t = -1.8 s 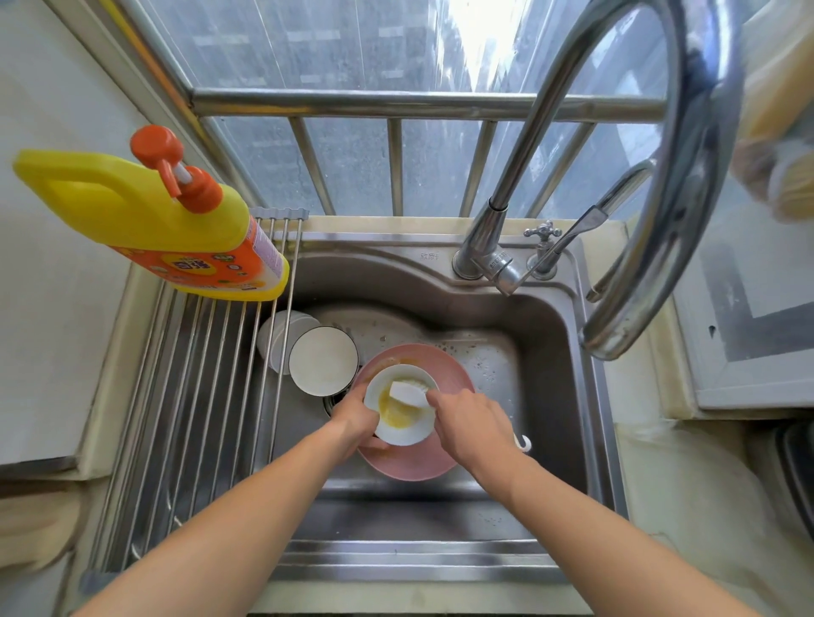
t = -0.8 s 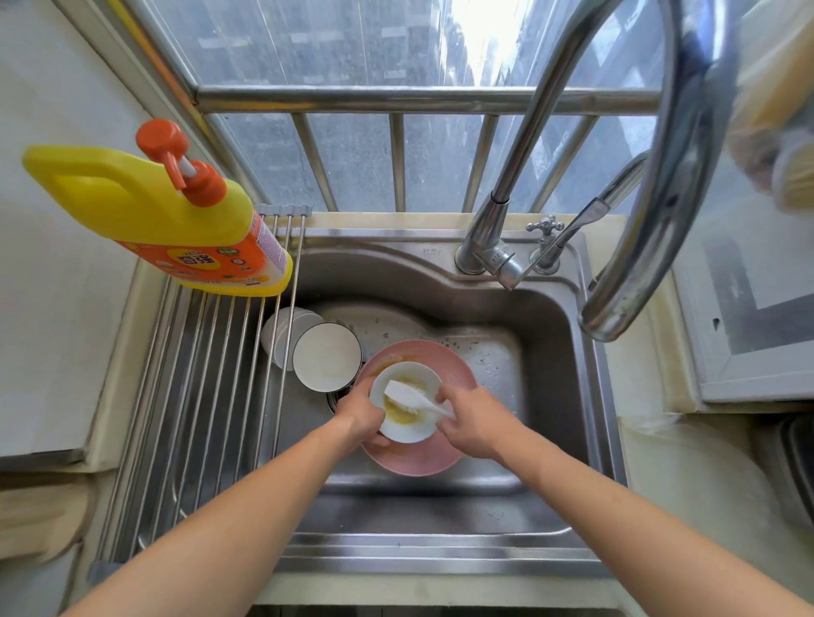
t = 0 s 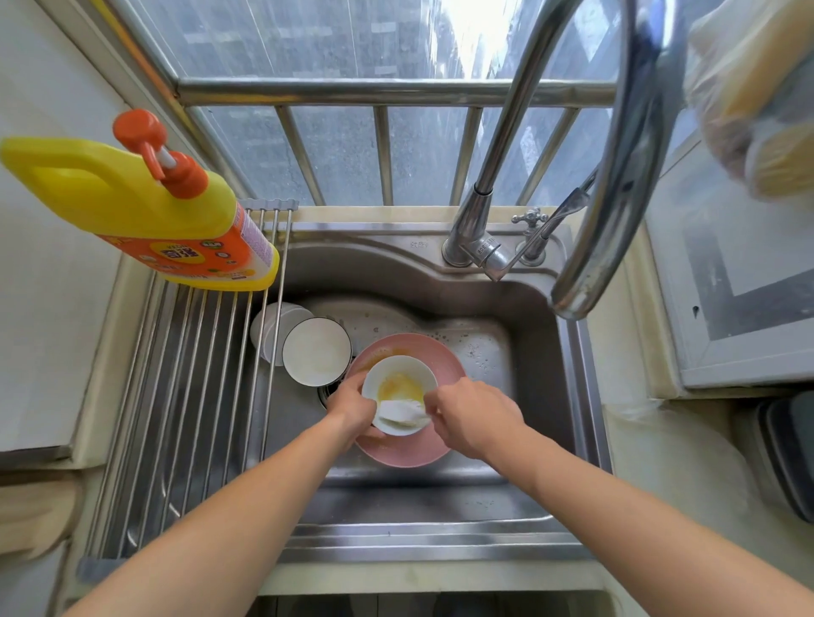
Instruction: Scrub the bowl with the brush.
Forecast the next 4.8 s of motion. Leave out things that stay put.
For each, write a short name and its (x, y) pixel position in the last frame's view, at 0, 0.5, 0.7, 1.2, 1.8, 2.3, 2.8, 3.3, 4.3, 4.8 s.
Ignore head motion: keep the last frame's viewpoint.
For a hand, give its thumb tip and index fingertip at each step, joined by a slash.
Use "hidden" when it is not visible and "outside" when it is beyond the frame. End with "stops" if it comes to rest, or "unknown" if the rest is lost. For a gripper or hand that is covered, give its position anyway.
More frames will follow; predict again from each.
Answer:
small white bowl with blue pattern: (399, 394) (398, 392) (400, 393) (404, 393) (391, 387) (399, 366) (389, 380) (390, 377) (395, 369) (393, 387)
white dish brush: (415, 413) (402, 405) (420, 388) (428, 397) (407, 414) (423, 375) (411, 385) (411, 396) (414, 384) (404, 409)
left hand: (363, 410)/(379, 376) (363, 409)/(381, 376) (366, 410)/(375, 377) (373, 399)/(369, 386) (392, 382)/(380, 351) (384, 375)/(383, 332) (355, 384)/(376, 340) (357, 388)/(376, 339) (379, 384)/(372, 349) (351, 374)/(357, 366)
right hand: (447, 409)/(431, 409) (436, 413)/(417, 405) (462, 405)/(439, 395) (452, 406)/(445, 401) (435, 420)/(419, 412) (453, 393)/(433, 384) (443, 400)/(425, 393) (442, 409)/(426, 398) (438, 394)/(423, 383) (433, 409)/(417, 407)

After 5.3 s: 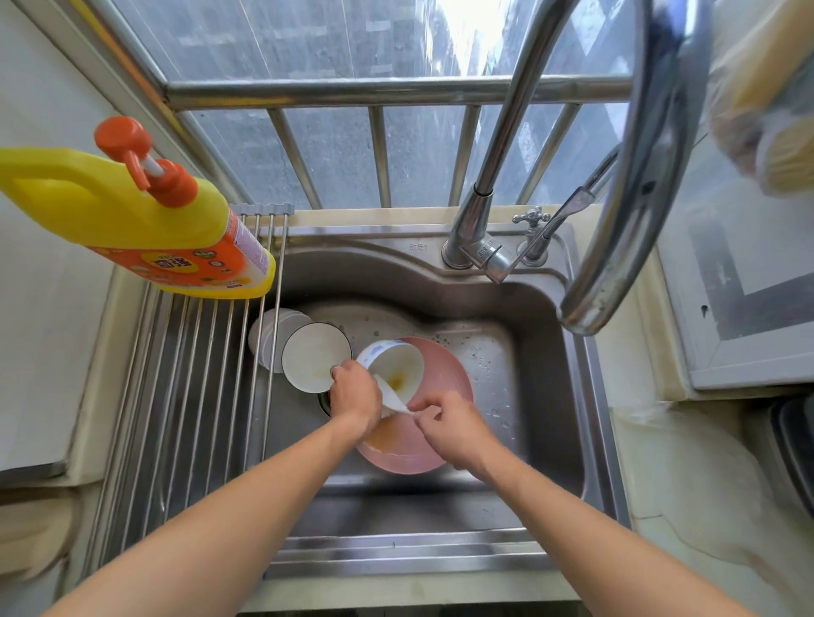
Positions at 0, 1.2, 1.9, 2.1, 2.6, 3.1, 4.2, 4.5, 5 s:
small white bowl with blue pattern: (392, 374) (404, 369) (403, 380) (403, 378) (402, 377) (396, 369) (408, 382) (408, 389) (405, 382)
white dish brush: (401, 406) (421, 384) (424, 386) (416, 412) (422, 387) (413, 401) (417, 409) (429, 396) (418, 415)
left hand: (362, 377)/(351, 373) (393, 390)/(379, 359) (377, 383)/(367, 359) (369, 378)/(372, 353) (384, 366)/(366, 349) (370, 378)/(360, 373) (376, 380)/(360, 366) (383, 382)/(362, 367) (379, 392)/(370, 376)
right hand: (423, 411)/(410, 406) (446, 398)/(432, 388) (459, 413)/(433, 390) (439, 413)/(426, 413) (453, 407)/(432, 391) (434, 403)/(419, 402) (441, 416)/(427, 412) (458, 412)/(442, 401) (440, 415)/(428, 414)

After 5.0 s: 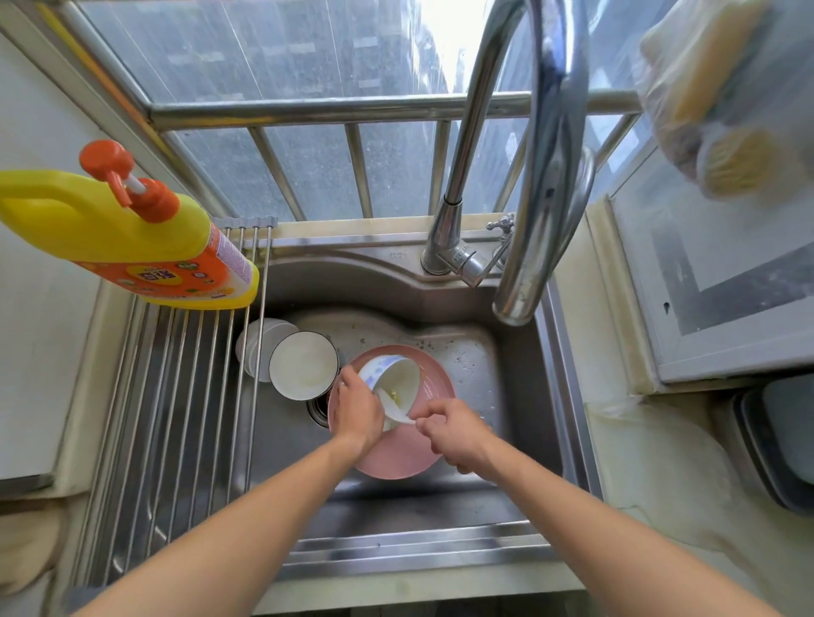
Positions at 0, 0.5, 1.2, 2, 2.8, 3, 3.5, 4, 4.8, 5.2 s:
small white bowl with blue pattern: (390, 387) (392, 397) (393, 395) (396, 390) (387, 413) (389, 400) (389, 408) (390, 407) (377, 417) (363, 415)
white dish brush: (402, 417) (412, 398) (406, 415) (401, 420) (404, 397) (410, 404) (402, 418) (408, 418) (408, 375) (384, 385)
left hand: (365, 397)/(356, 381) (366, 391)/(351, 376) (365, 389)/(351, 373) (363, 399)/(364, 359) (361, 401)/(354, 398) (366, 394)/(357, 392) (359, 402)/(353, 382) (382, 406)/(379, 374) (375, 427)/(373, 427) (359, 411)/(363, 404)
right hand: (424, 416)/(412, 417) (443, 420)/(424, 403) (427, 429)/(415, 419) (423, 422)/(410, 420) (437, 412)/(414, 397) (441, 421)/(422, 408) (426, 417)/(415, 416) (431, 421)/(417, 416) (433, 390)/(419, 383) (420, 393)/(402, 391)

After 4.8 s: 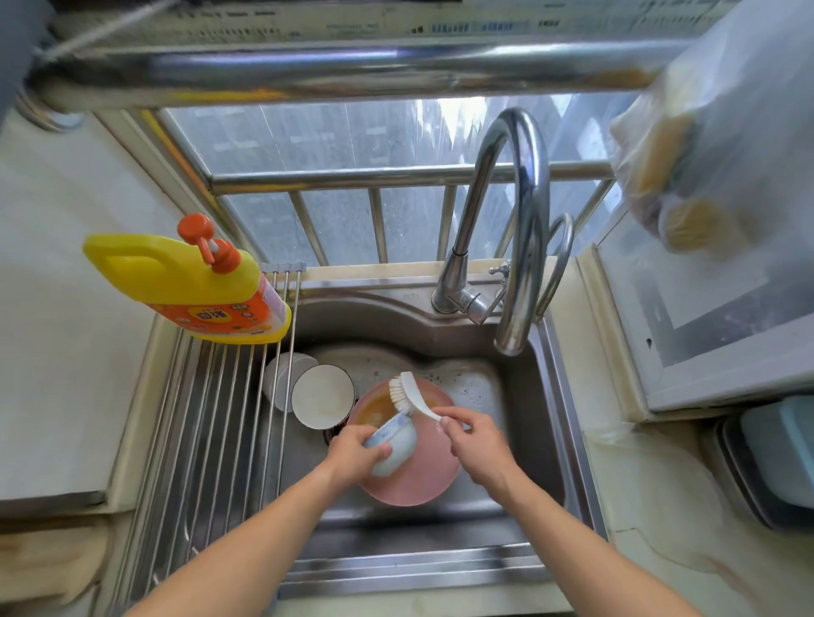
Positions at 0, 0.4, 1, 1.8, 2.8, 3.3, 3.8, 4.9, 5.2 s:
small white bowl with blue pattern: (392, 444) (379, 442) (374, 430) (372, 430) (373, 427) (387, 448) (390, 444) (382, 453) (377, 440)
white dish brush: (421, 403) (400, 412) (420, 411) (411, 408) (421, 400) (440, 417) (410, 429) (405, 416) (396, 404)
left hand: (389, 453)/(388, 453) (376, 437)/(379, 431) (367, 430)/(371, 421) (365, 435)/(372, 425) (362, 441)/(371, 427) (380, 486)/(390, 452) (387, 479)/(380, 460) (382, 438)/(383, 439) (373, 450)/(383, 440)
right hand: (444, 417)/(430, 411) (433, 419)/(416, 417) (448, 424)/(431, 418) (452, 416)/(432, 416) (456, 415)/(434, 411) (475, 430)/(455, 428) (435, 446)/(422, 439) (434, 423)/(421, 425) (422, 414)/(408, 414)

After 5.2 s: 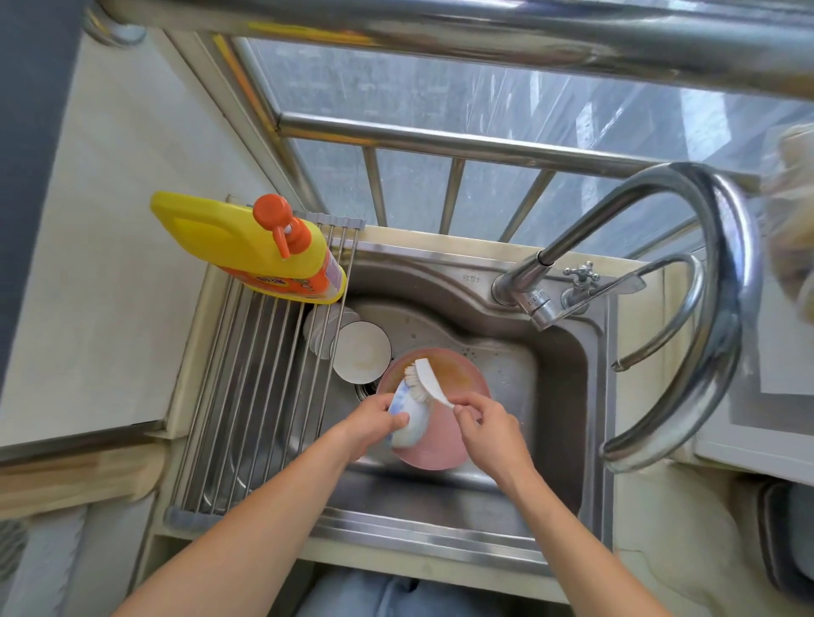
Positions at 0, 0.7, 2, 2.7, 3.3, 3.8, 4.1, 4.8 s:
small white bowl with blue pattern: (408, 411) (403, 417) (400, 406) (404, 406) (401, 391) (401, 402) stops
white dish brush: (436, 391) (425, 404) (442, 381) (448, 398) (447, 390) stops
left hand: (403, 421)/(413, 412) (394, 451)/(403, 431) (368, 423)/(385, 418) (387, 435)/(404, 433) (391, 385)/(398, 373) (411, 402)/(378, 387) (413, 419)/(391, 380) (415, 416)/(398, 374)
right hand: (461, 406)/(446, 402) (449, 421)/(438, 412) (459, 397)/(447, 389) (462, 416)/(453, 405) (466, 414)/(456, 401) (463, 416)/(454, 405) (462, 405)/(453, 393) (464, 405)/(453, 394)

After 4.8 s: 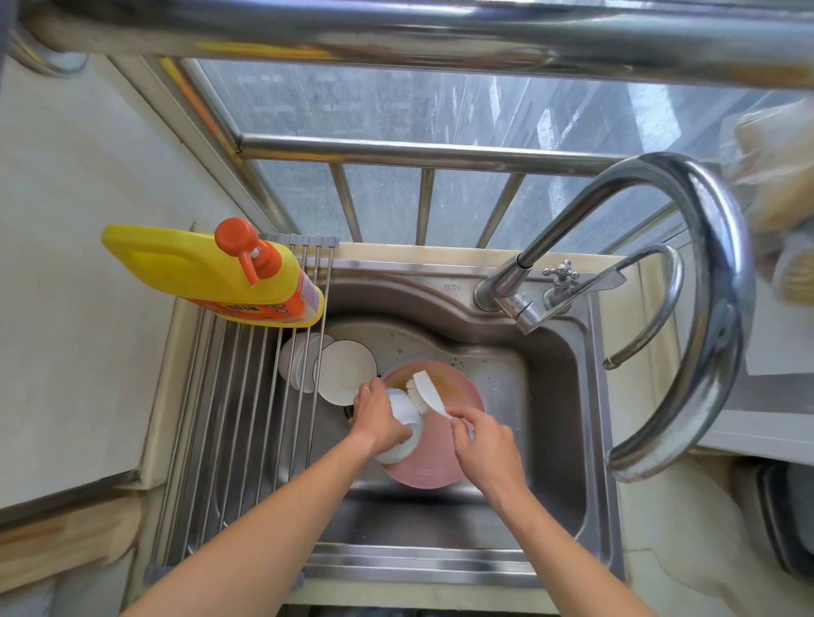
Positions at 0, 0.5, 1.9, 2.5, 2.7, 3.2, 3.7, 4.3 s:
small white bowl with blue pattern: (397, 425) (396, 418) (426, 427) (430, 434) (429, 435) (422, 437) (421, 442) (401, 427)
white dish brush: (436, 402) (415, 406) (465, 405) (458, 407) (455, 408) (436, 403) (436, 404) (424, 402)
left hand: (409, 434)/(387, 392) (405, 443)/(379, 398) (430, 461)/(429, 391) (435, 410)/(408, 399) (414, 400)/(407, 402) (424, 421)/(402, 406) (413, 445)/(403, 406) (418, 443)/(381, 418)
right hand: (458, 418)/(446, 408) (443, 423)/(430, 412) (487, 421)/(475, 410) (467, 440)/(458, 434) (458, 443)/(452, 427) (422, 415)/(453, 427) (414, 435)/(435, 423) (461, 419)/(450, 416)

